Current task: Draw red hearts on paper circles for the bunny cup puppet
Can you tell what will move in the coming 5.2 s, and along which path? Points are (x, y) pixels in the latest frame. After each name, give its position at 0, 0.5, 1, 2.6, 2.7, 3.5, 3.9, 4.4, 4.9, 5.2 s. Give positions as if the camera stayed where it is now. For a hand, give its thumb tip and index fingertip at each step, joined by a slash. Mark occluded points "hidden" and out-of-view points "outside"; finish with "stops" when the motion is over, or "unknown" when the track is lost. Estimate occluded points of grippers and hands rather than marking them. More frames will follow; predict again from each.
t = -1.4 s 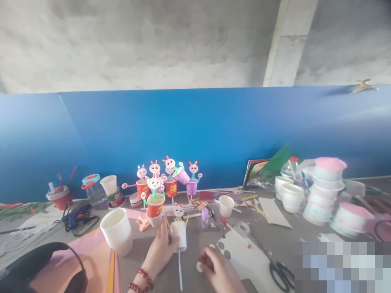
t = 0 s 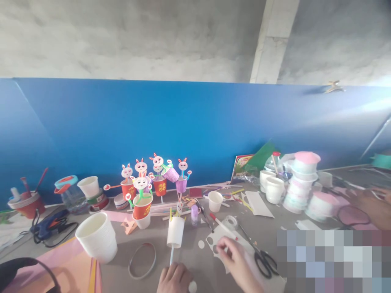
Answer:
white marker with red end: (226, 230) (224, 227) (223, 231) (215, 274) (213, 276) (210, 279) stops
red marker cap: (213, 216) (213, 216) (210, 222) hidden hidden outside stops
right hand: (220, 249)/(218, 254) (232, 232)/(228, 231) (230, 234)/(228, 238) (200, 277)/(204, 284) (202, 279)/(206, 285) (201, 280)/(208, 291) (201, 280)/(207, 292) (202, 281)/(209, 291) (204, 277)/(211, 291) (204, 278)/(211, 291)

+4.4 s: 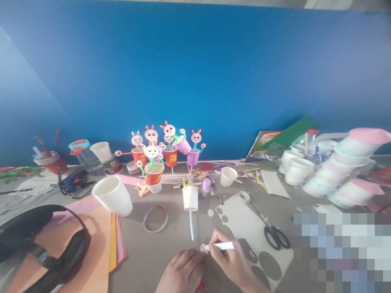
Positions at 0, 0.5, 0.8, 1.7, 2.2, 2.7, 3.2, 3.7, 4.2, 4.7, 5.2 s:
left hand: (209, 280)/(204, 269) (210, 282)/(204, 269) (210, 281)/(205, 268) (211, 283)/(205, 268) (206, 278)/(204, 268) (202, 273)/(203, 267) (202, 272)/(202, 266) (206, 276)/(203, 266) stops
right hand: (211, 243)/(218, 252) (213, 240)/(219, 252) (213, 240)/(219, 252) (212, 241)/(218, 253) (210, 242)/(211, 250) (210, 239)/(211, 248) (208, 243)/(215, 255) stops

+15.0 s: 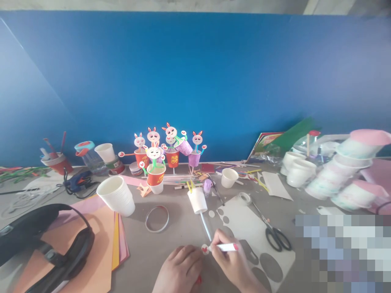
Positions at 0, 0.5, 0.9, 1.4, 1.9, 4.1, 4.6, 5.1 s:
small white paper circle: (211, 213) (211, 213) (211, 213) (211, 213) (212, 206) (196, 250) stops
white marker with red end: (224, 247) (223, 247) (235, 250) (237, 238) (221, 217) (211, 257) (215, 261) (217, 253)
red marker cap: (200, 280) (200, 280) (199, 280) (199, 277) hidden hidden hidden (190, 287)
left hand: (204, 273)/(203, 266) (205, 272)/(203, 266) (205, 272)/(204, 264) (203, 270)/(201, 265) (191, 260)/(195, 255) unknown
right hand: (212, 242)/(219, 255) (212, 242)/(219, 254) (221, 237)/(222, 249) (226, 225)/(219, 219) (218, 215)/(209, 208) (205, 252)/(195, 246) (206, 255)/(196, 245) (203, 246)/(210, 258)

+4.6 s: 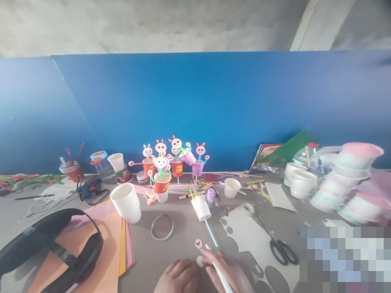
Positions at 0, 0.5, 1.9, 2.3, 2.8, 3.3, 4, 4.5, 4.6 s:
white marker with red end: (219, 271) (221, 264) (219, 263) (222, 262) (220, 262) (221, 263) (218, 264) stops
right hand: (210, 265)/(200, 254) (207, 255)/(214, 268) (208, 257)/(216, 269) (210, 255)/(217, 269) (208, 255)/(216, 269) (208, 256)/(216, 270) (205, 256)/(212, 268) stops

